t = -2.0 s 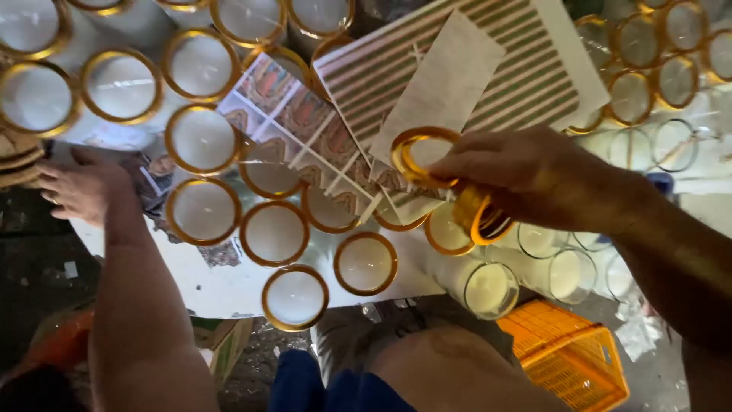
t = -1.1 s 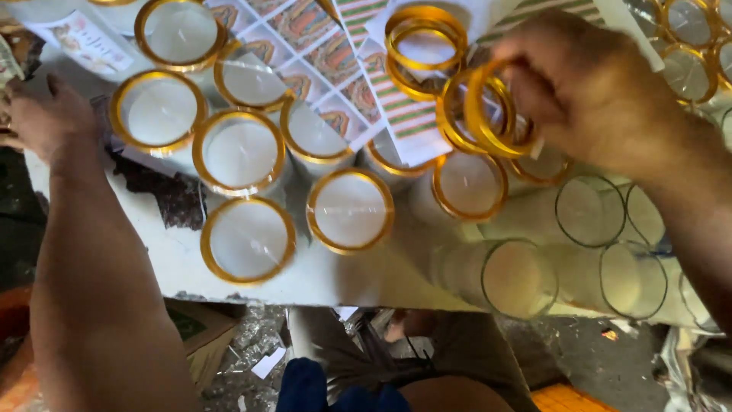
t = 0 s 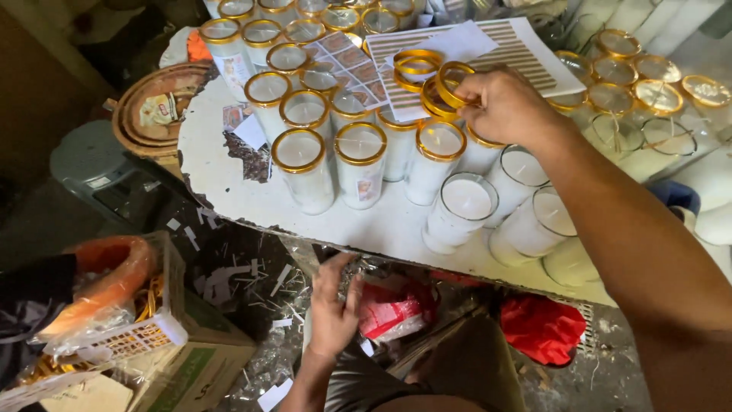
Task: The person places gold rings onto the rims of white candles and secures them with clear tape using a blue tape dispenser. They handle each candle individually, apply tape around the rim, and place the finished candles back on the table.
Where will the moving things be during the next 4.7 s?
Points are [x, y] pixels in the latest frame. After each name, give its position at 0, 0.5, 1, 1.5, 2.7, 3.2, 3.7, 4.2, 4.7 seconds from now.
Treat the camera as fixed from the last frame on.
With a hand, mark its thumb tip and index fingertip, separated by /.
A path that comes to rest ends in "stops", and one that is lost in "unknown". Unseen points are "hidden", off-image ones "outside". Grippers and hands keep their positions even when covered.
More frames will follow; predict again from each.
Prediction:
gold ring: [456, 82] [460, 75] [479, 161] [463, 202] stops
left hand: [357, 279]/[354, 258] [396, 271]/[393, 253] [469, 238]/[435, 182] [478, 236]/[450, 176] [470, 238]/[446, 171] [468, 235]/[444, 167] [526, 296]/[515, 274] [535, 254]/[520, 257] [560, 275]/[542, 278]
right hand: [460, 112]/[457, 101] [472, 93]/[459, 76] [489, 183]/[479, 176] [491, 224]/[465, 218] [475, 218]/[492, 186] [480, 236]/[512, 196] [572, 259]/[587, 270] [642, 265]/[664, 262] [704, 256]/outside

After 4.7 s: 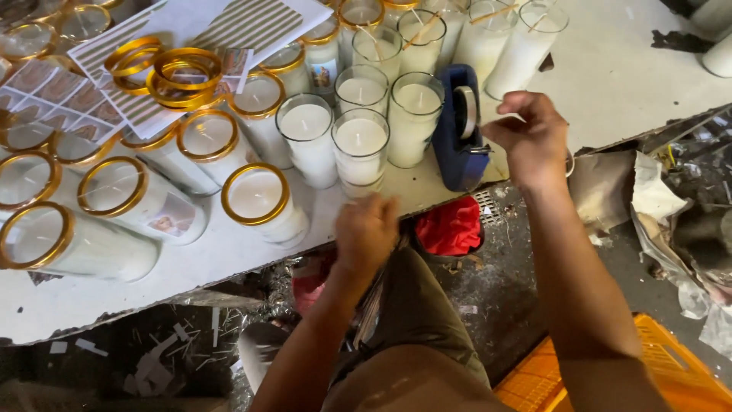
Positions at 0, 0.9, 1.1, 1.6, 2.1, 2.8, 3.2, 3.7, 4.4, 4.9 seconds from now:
gold ring: [255, 193] [255, 193] [255, 193] [255, 193] [255, 193] [252, 194] [266, 206] [255, 216] [246, 228] [251, 211]
white candle in glass: [265, 206] [265, 206] [265, 206] [265, 206] [265, 206] [264, 204] [277, 217] [268, 224] [258, 240] [260, 222]
strip of clear tape: hidden hidden [475, 154] [398, 211] [269, 235] [308, 230] hidden hidden hidden hidden
left hand: [398, 203]/[385, 215] [494, 217]/[490, 215] [479, 226]/[468, 213] [393, 212]/[396, 209] [188, 250]/[197, 246] [296, 200]/[210, 187] [308, 231]/[249, 178] [293, 240]/[227, 183] [279, 287]/[227, 168] [280, 244]/[221, 187]
right hand: [485, 128]/[504, 107] [466, 164]/[473, 149] [477, 163]/[472, 158] [406, 212]/[391, 200] [356, 252]/[341, 222] [337, 266]/[327, 230] [282, 205]/[271, 196] [297, 241]/[288, 232] [285, 236]/[252, 178] [277, 195]/[256, 176]

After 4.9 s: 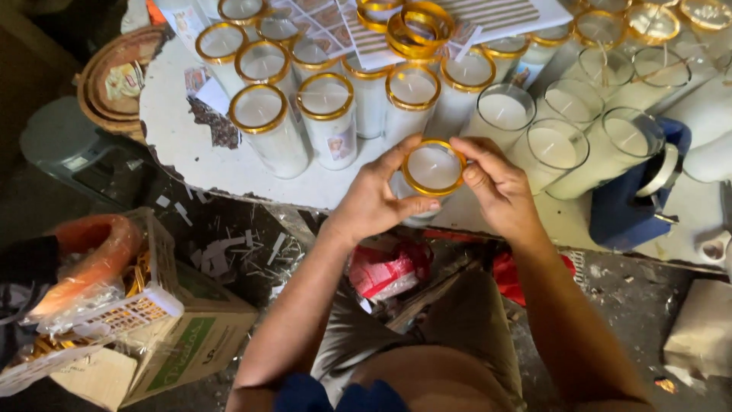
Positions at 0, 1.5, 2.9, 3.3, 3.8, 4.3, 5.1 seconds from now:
strip of clear tape: hidden hidden hidden [667, 225] [517, 231] [447, 194] [477, 204]
left hand: [437, 208]/[417, 135] [430, 216]/[411, 162] [642, 305]/[652, 263] [588, 280]/[587, 240] [497, 232]/[500, 234] [385, 160]/[383, 151] [449, 197]/[397, 125]
right hand: [464, 164]/[453, 139] [627, 240]/[636, 230] [645, 228]/[658, 219] [662, 244]/[657, 214] [538, 247]/[535, 213] [504, 245]/[511, 208] [504, 219]/[500, 218]

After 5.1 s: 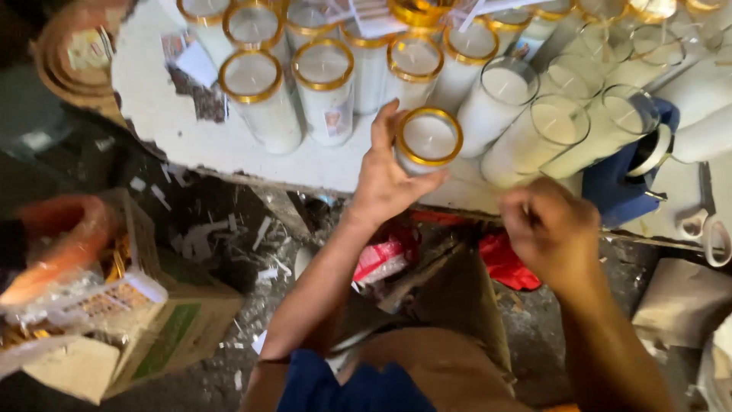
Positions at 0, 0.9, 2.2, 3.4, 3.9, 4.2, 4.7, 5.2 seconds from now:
gold ring: [429, 136] [408, 137] [232, 147] [177, 80] stops
white candle in glass: [426, 149] [408, 151] [239, 159] [196, 106] stops
white candle in glass: [498, 103] [498, 103] [498, 103] [435, 142] [419, 141] [420, 142] [417, 143] [403, 223]
gold ring: hidden hidden hidden hidden hidden hidden outside [482, 168]
strip of clear tape: [475, 183] [445, 190] hidden hidden hidden hidden hidden hidden
left hand: [446, 177]/[394, 102] [428, 172]/[385, 106] [288, 165]/[208, 152] [422, 192]/[388, 134] [426, 188]/[393, 122] [425, 190]/[393, 125] [425, 191]/[391, 132] [390, 231]/[406, 223]
right hand: [501, 198]/[498, 197] [462, 198]/[461, 208] [416, 163]/[412, 156] [434, 150]/[448, 138] [438, 21]/outside [461, 10]/[453, 10] [470, 14]/[458, 10] [510, 182]/[516, 152]

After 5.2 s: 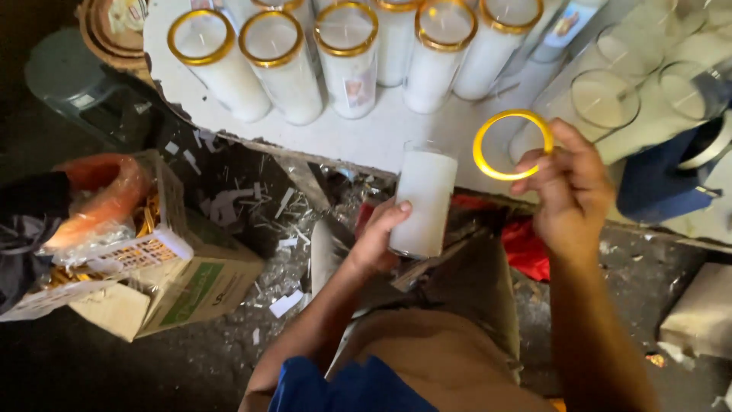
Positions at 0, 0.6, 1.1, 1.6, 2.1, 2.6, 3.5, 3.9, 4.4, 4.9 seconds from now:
white candle in glass: [423, 200] [400, 210] [388, 194] [397, 179] [430, 152] [463, 128] [450, 134] [454, 131] stops
gold ring: [514, 145] [410, 192] [474, 129] [406, 214] [556, 142] [479, 110] [459, 115] stops
white candle in glass: [578, 114] [578, 114] [578, 114] [578, 114] [578, 114] [578, 114] [578, 114] [578, 114] [591, 119] [543, 79]
left hand: [407, 208]/[426, 201] [390, 195]/[410, 196] [364, 184]/[399, 187] [366, 164]/[409, 171] [450, 198]/[422, 137] [482, 165]/[434, 80] [457, 166]/[431, 78] [452, 148]/[441, 76] [426, 160]/[408, 92] [428, 172]/[405, 106]
right hand: [543, 163]/[555, 129] [418, 213]/[428, 164] [477, 151]/[510, 114] [408, 243]/[431, 200] [585, 150]/[615, 115] [502, 90]/[500, 72] [513, 142]/[509, 121] [488, 136]/[500, 100] [559, 156]/[583, 162] [505, 116]/[524, 127]

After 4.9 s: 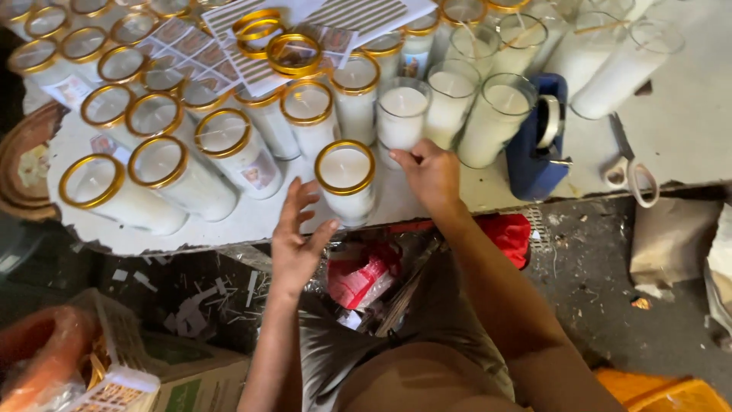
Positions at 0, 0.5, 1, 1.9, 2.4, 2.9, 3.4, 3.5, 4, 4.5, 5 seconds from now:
white candle in glass: [347, 182] [347, 182] [319, 186] [297, 186] stops
gold ring: [344, 167] [344, 167] [316, 175] [289, 171] stops
blue tape dispenser: [538, 137] [542, 135] [556, 199] [379, 181] stops
strip of clear tape: hidden hidden hidden hidden hidden hidden hidden [417, 225] [401, 236] [322, 227] [336, 189]
left hand: [339, 224]/[296, 178] [345, 223]/[299, 185] [350, 216]/[291, 180] [324, 249]/[276, 232] [446, 280]/[443, 256] [425, 239]/[447, 226] [437, 253]/[439, 242] [442, 254]/[444, 242] [405, 272]/[390, 235] [237, 237]/[242, 235] [251, 195]/[254, 193]
right hand: [394, 153]/[414, 156] [512, 165]/[568, 144] [574, 234]/[611, 219] [383, 222]/[412, 200] [402, 191]/[402, 176] [560, 382]/[581, 370] [415, 225]/[413, 211] [419, 223]/[411, 213] [419, 246]/[403, 215] [411, 246]/[394, 192] [403, 182]/[394, 156]

